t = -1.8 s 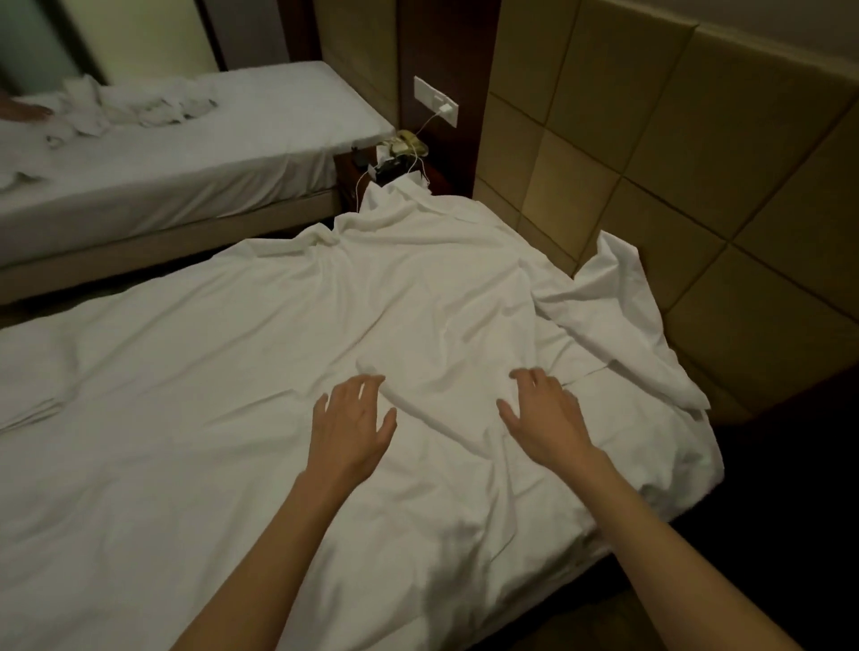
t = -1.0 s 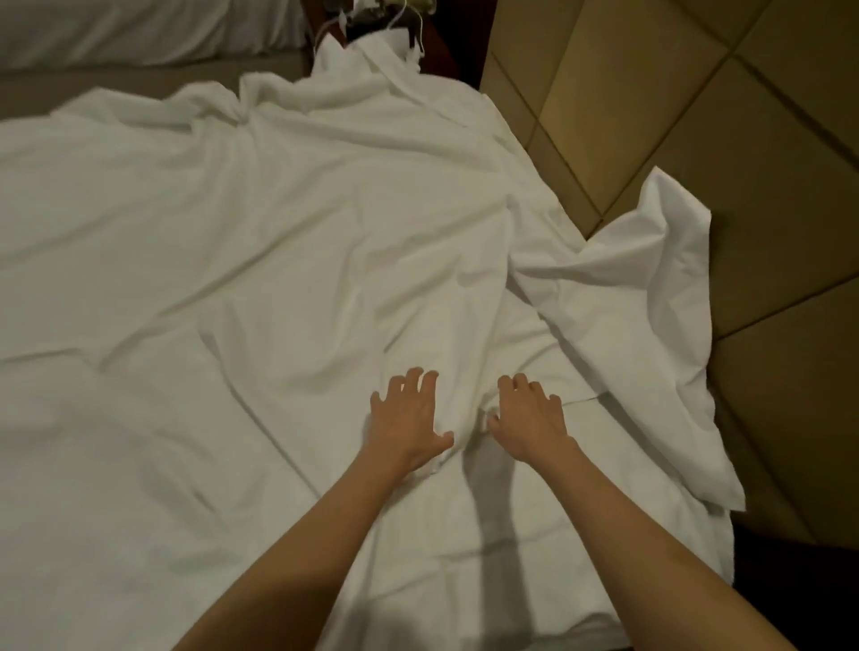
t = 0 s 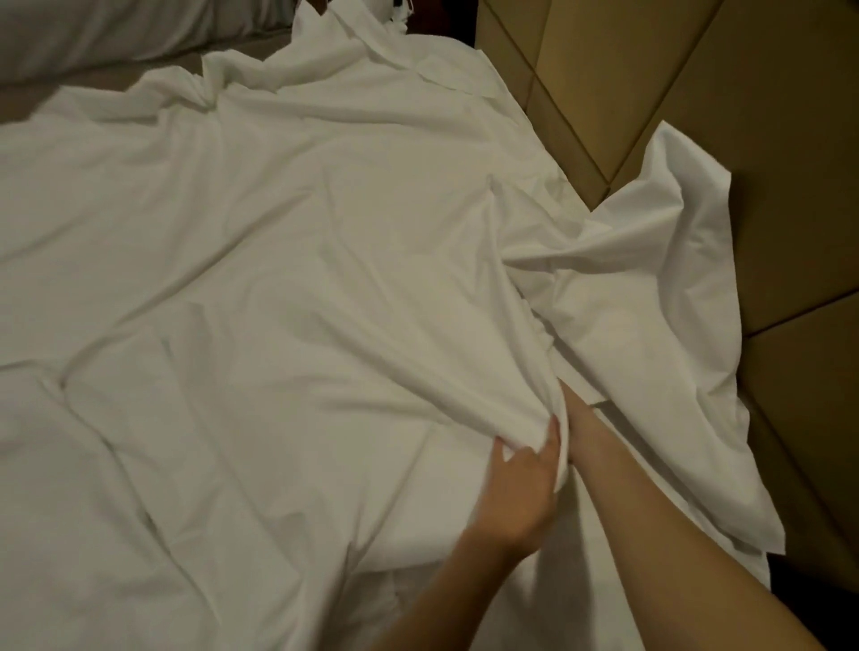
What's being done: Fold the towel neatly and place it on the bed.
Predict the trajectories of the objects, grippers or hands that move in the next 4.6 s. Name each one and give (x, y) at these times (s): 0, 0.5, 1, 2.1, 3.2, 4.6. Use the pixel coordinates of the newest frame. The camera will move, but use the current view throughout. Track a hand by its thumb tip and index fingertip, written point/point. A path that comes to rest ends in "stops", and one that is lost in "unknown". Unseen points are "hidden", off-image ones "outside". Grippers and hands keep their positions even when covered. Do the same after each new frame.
large white sheet with red tag: (416, 389) (384, 416) (367, 441) (276, 488) (280, 452) (364, 341)
left hand: (541, 471)/(552, 405) (510, 528)/(524, 458) (394, 572)/(388, 485) (335, 642)/(351, 610) (250, 399)/(254, 395) (345, 260)/(342, 260)
right hand: (528, 376)/(494, 367) (687, 400)/(709, 404) (545, 413)/(568, 373) (461, 582)/(458, 559) (357, 355)/(366, 343) (468, 224)/(474, 227)

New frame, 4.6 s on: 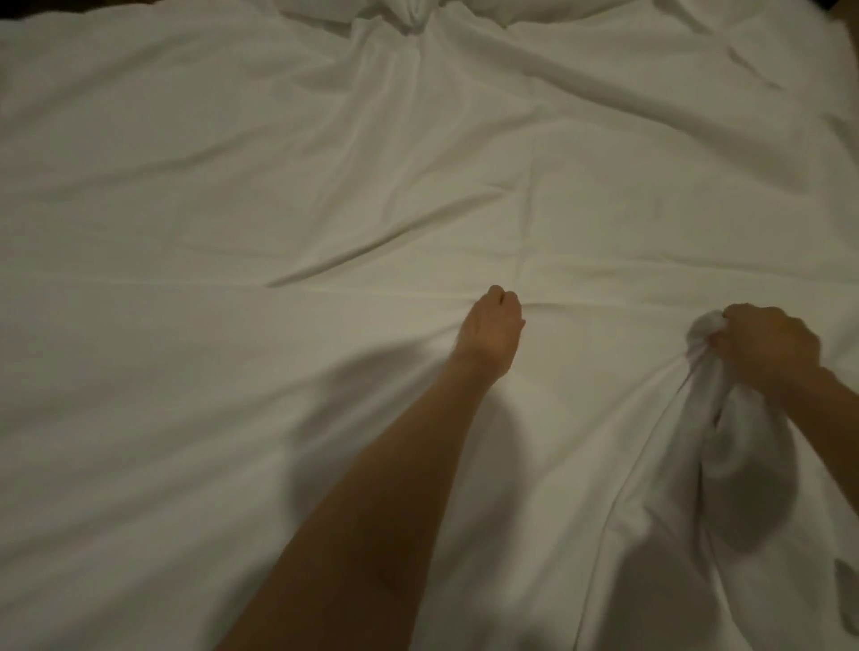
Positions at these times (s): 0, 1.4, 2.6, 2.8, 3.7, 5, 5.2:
large white sheet with red tag: (497, 416) (525, 542) (353, 332) (353, 332) (353, 332) outside outside
left hand: (518, 315)/(511, 307) outside outside outside outside outside outside
right hand: (722, 330)/(727, 334) (598, 648)/outside outside outside outside outside outside

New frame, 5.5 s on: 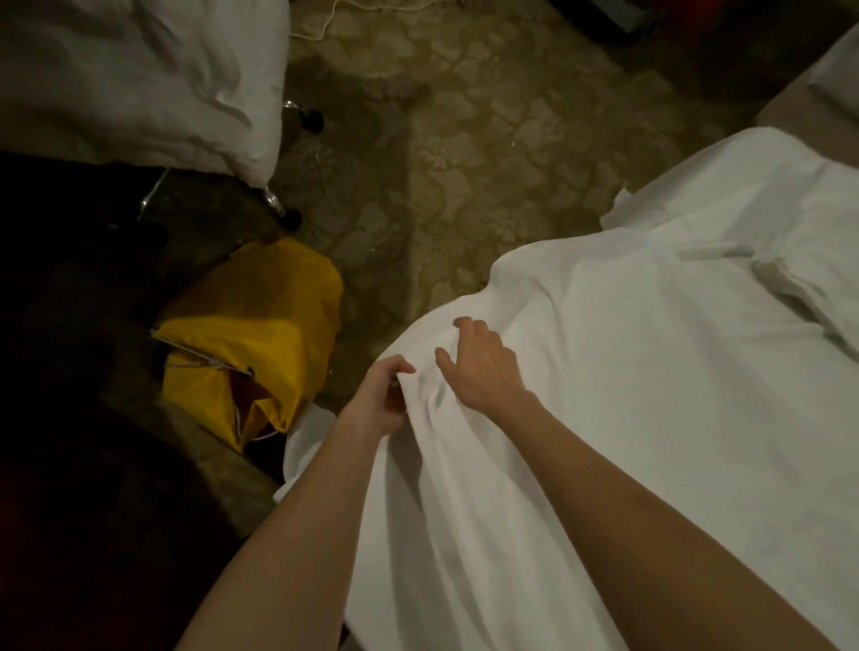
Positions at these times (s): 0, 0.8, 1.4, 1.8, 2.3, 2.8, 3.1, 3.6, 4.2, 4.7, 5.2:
large white sheet with red tag: (591, 403) (609, 414) (642, 417) (744, 551) (652, 533) (642, 537) (678, 516) (705, 509) (731, 552) (684, 559) (674, 565)
left hand: (417, 375)/(417, 379) (429, 372)/(411, 381) (500, 264)/(496, 245) (686, 560)/(690, 479) outside (660, 402)/(602, 402) (725, 450)/(718, 422) (743, 519)/(721, 448) outside/(718, 565) (538, 584)/(512, 518) (456, 592)/(441, 560)
right hand: (436, 343)/(456, 316) (471, 355)/(489, 334) (535, 272)/(515, 278) (688, 357)/(675, 369) (632, 541)/(643, 489) (662, 500)/(666, 479) (717, 385)/(763, 380) (827, 441)/(799, 442) (791, 561)/(768, 571) (746, 636)/outside outside

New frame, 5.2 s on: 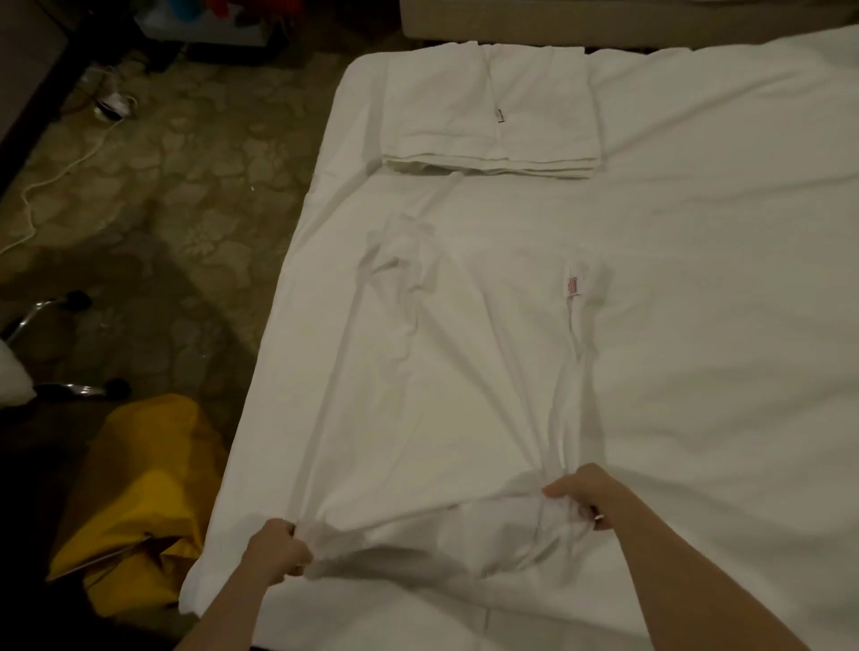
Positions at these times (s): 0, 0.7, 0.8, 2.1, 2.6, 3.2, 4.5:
large white sheet with red tag: (450, 409) (461, 379) (462, 376) (462, 397) (464, 412) (467, 413) (458, 381)
left hand: (309, 561)/(299, 548) (396, 247)/(382, 224) (409, 237)/(401, 214) (373, 444)/(348, 438) (346, 520)/(329, 491) (352, 444)/(324, 435) (387, 295)/(380, 294)
right hand: (543, 495)/(564, 497) (548, 266)/(558, 277) (549, 263)/(559, 270) (525, 491)/(534, 487) (534, 487)/(553, 485) (558, 575)/(572, 570) (395, 244)/(400, 243)

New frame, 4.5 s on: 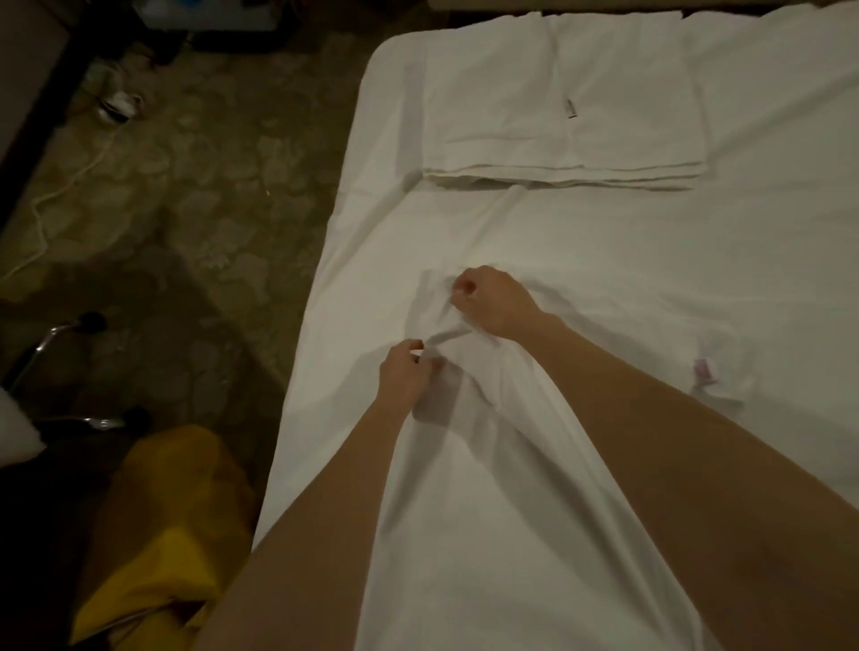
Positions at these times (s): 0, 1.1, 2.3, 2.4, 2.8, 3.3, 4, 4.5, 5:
large white sheet with red tag: (537, 477) (529, 443) (540, 442) (544, 442) (542, 452) (548, 471) (552, 491) (539, 505) (551, 523)
left hand: (439, 354)/(429, 349) (452, 365)/(455, 344) (468, 282)/(442, 277) (463, 280)/(449, 281) (440, 272)/(430, 275) (444, 352)/(429, 357) (435, 397)/(417, 403) (417, 479)/(405, 475) (412, 513)/(401, 502)
right hand: (451, 294)/(456, 289) (454, 230)/(460, 250) (547, 308)/(561, 315) (563, 333)/(578, 334) (647, 299)/(666, 305) (704, 310)/(742, 321) (713, 341)/(734, 370) (683, 426)/(702, 382) (635, 510)/(659, 461)

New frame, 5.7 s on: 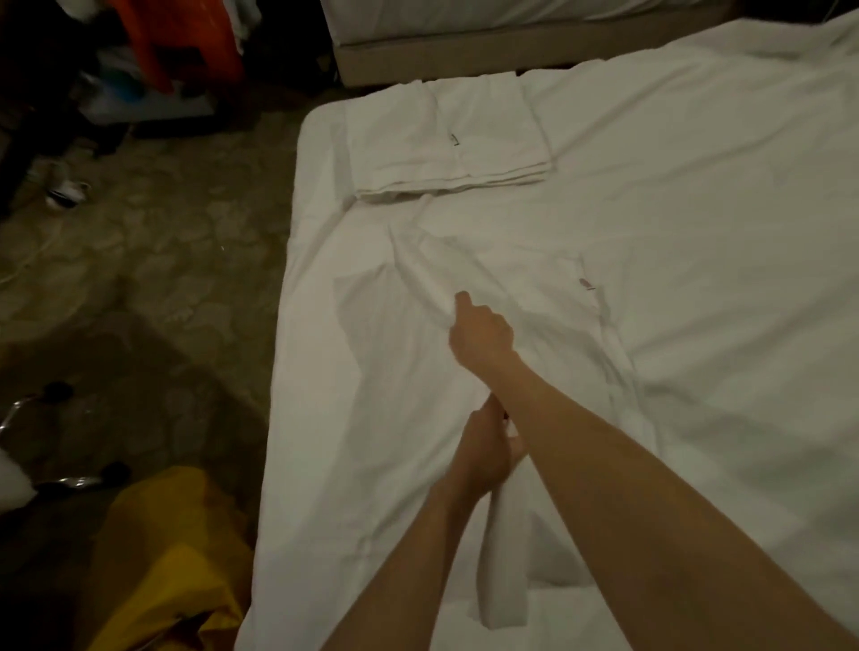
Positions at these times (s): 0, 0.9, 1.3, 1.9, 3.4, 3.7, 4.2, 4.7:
large white sheet with red tag: (517, 396) (710, 399) (733, 395) (702, 350) (699, 337) (710, 344) (711, 335) (729, 366)
left hand: (534, 417)/(521, 392) outside/(831, 395) (646, 361)/(626, 340) (586, 282)/(589, 282) (597, 247)/(580, 274) (603, 245)/(583, 257) (602, 216)/(586, 230) (669, 371)/(642, 380)
right hand: (457, 320)/(461, 296) (849, 308)/(851, 283) (790, 313)/(789, 286) (660, 240)/(656, 246) (739, 228)/(760, 237) (767, 250)/(763, 254) (786, 254)/(779, 263) (800, 337)/(789, 361)

